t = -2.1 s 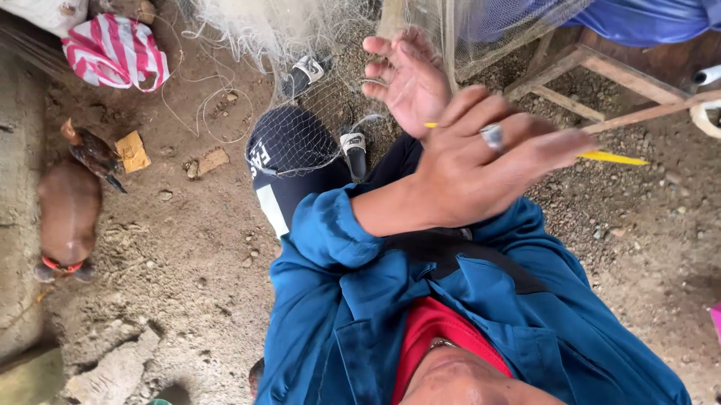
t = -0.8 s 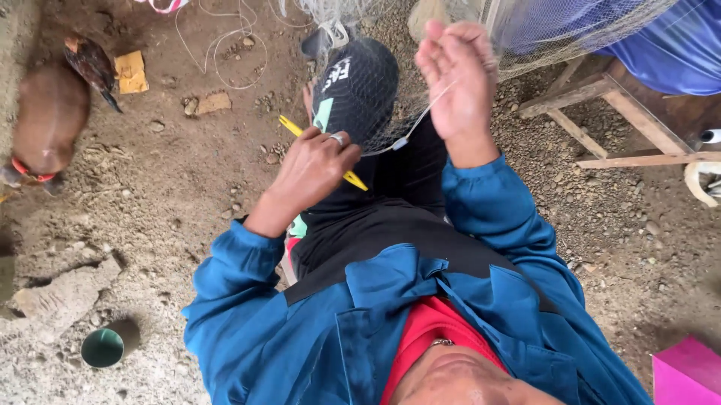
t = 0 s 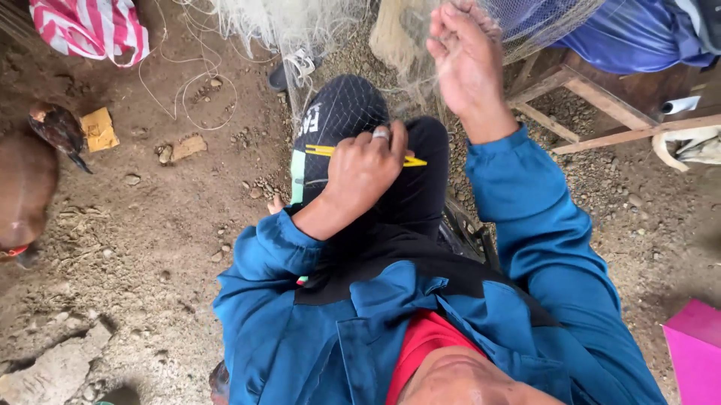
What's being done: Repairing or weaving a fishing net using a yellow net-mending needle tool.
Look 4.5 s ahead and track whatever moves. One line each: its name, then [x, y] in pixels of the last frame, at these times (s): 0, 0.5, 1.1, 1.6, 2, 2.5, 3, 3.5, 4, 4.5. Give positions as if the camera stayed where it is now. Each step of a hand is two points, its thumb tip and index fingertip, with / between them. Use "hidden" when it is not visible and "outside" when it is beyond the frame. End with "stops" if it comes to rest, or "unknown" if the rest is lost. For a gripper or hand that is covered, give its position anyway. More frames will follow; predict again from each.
yellow net-mending needle: [366, 156] [491, 156] [591, 129] [625, 153] [610, 137] [371, 39] [362, 47] [375, 48] [423, 37] [268, 24]
fine mesh fishing net: [445, 51] [444, 41] [419, 45] [414, 66] [434, 57] [442, 51] [438, 52] [434, 52] [432, 54] [425, 58]
left hand: [409, 141]/[394, 126] [535, 171]/[543, 133] [582, 115]/[647, 114] [649, 150]/[676, 151] [639, 142]/[670, 130] [360, 43]/[370, 28] [349, 49]/[364, 35] [364, 53]/[367, 37] [419, 44]/[429, 15] [268, 38]/[273, 24]
right hand: [445, 9]/[445, 18] outside [409, 11]/[402, 10] [413, 47]/[411, 36] [421, 16]/[422, 26] [422, 14]/[419, 21] [424, 15]/[413, 18] [411, 26]/[409, 22] [402, 39]/[401, 35] [403, 50]/[405, 33]

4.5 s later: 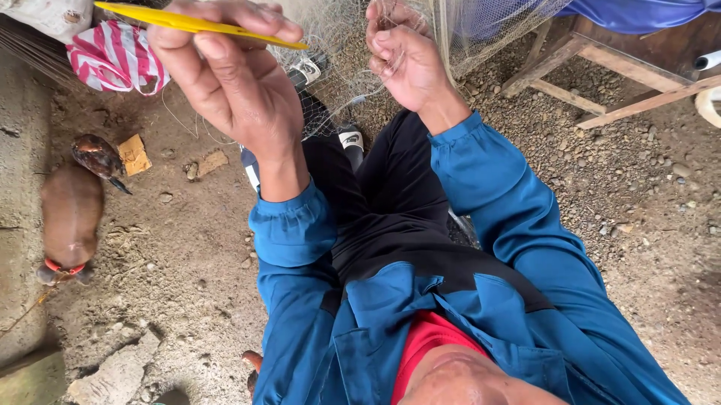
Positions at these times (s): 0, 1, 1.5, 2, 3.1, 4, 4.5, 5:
fine mesh fishing net: [400, 45] [390, 51] [405, 44] [418, 37] [397, 47] [374, 54] [380, 55] [384, 54]
left hand: [204, 39]/[205, 25] [108, 16]/[35, 6] unknown
right hand: [377, 41]/[377, 24] [376, 34]/[375, 22] [375, 25]/[390, 27] [371, 34]/[383, 36] [348, 43]/[346, 32] [353, 34]/[368, 43] [364, 37]/[367, 44] [366, 38]/[368, 42]

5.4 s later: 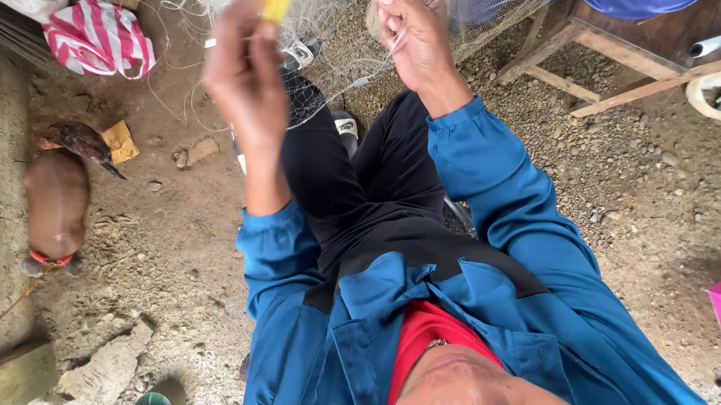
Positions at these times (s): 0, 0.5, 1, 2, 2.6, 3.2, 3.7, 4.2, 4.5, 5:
yellow net-mending needle: [275, 9] [340, 15] outside [379, 198] [391, 197] [199, 100] [296, 24] [306, 12] [304, 10] [302, 6]
fine mesh fishing net: [400, 34] [398, 36] [422, 32] [389, 46] [393, 42] [388, 38] [402, 28] stops
left hand: [260, 26]/[262, 19] [335, 25]/[334, 12] [351, 3]/outside [384, 210]/[384, 204] [395, 207]/[396, 206] [202, 106]/[191, 81] [289, 17]/[296, 12] [295, 10]/outside [284, 2]/outside outside
right hand: [380, 5]/[396, 21] [376, 6]/[372, 4] [366, 13]/[378, 21] [366, 14]/[366, 14] [358, 24]/[360, 19] [374, 5]/[398, 9] [357, 13]/[361, 9] [353, 8]/[355, 7] [350, 14]/[352, 10] [346, 20]/[348, 15]

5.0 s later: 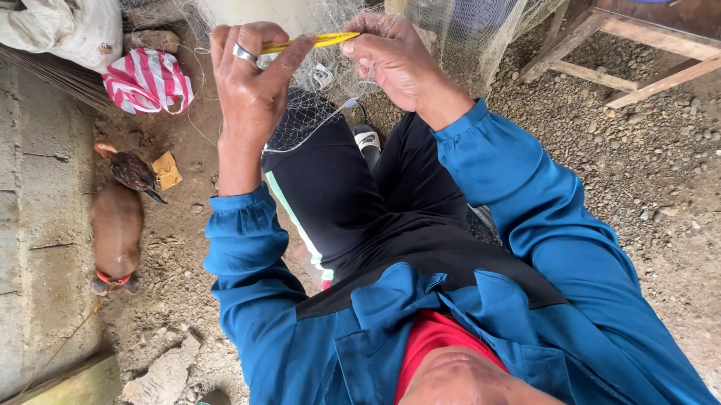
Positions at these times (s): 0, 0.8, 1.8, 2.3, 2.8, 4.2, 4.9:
yellow net-mending needle: [297, 45] [345, 27] [412, 23] [365, 27] [323, 31] [394, 122] [424, 201]
fine mesh fishing net: [400, 47] [413, 46] [434, 44] [433, 43] [400, 50] [388, 52] [380, 63]
left hand: [296, 37]/[308, 28] [337, 13]/[340, 24] [392, 11]/[397, 32] unknown
right hand: [343, 50]/[344, 45] [346, 40]/[344, 39] [361, 57]/[380, 58] [359, 37]/[380, 46] [362, 29]/[380, 33] [351, 45]/[351, 38] [336, 69]/[336, 64]

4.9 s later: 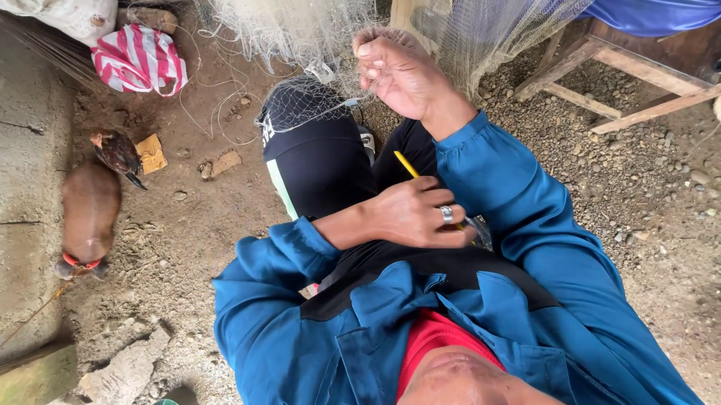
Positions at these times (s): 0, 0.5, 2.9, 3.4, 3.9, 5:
yellow net-mending needle: [433, 191] [436, 192] [295, 228] [238, 184] [293, 184] [333, 44]
fine mesh fishing net: [400, 51] [400, 48] hidden [409, 68] [411, 61] [414, 43]
left hand: [469, 222]/[469, 228] [479, 238]/[483, 238] [302, 243]/[313, 221] [202, 187]/[223, 172] [288, 194]/[289, 166] [329, 54]/[326, 39]

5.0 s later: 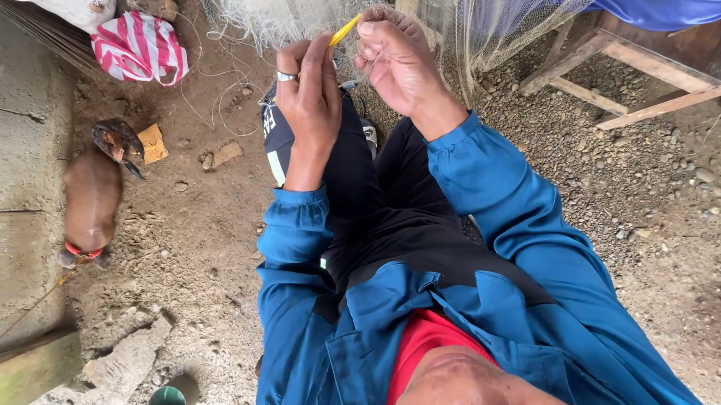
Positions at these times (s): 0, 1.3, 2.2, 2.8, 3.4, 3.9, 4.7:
yellow net-mending needle: [333, 40] [299, 6] [300, 30] [303, 27] [379, 100] [404, 183] [417, 192]
left hand: [330, 50]/[327, 35] [282, 3]/outside [315, 21]/[338, 9] [329, 18]/[345, 10] [410, 119]/[411, 123] [427, 181]/[429, 189] [444, 192]/[443, 198]
right hand: [360, 29]/[362, 25] [369, 23]/[375, 20] [371, 24]/[373, 19] [369, 22]/[373, 16] [364, 36]/[364, 29] [365, 36]/[365, 30] [378, 22]/[375, 18]

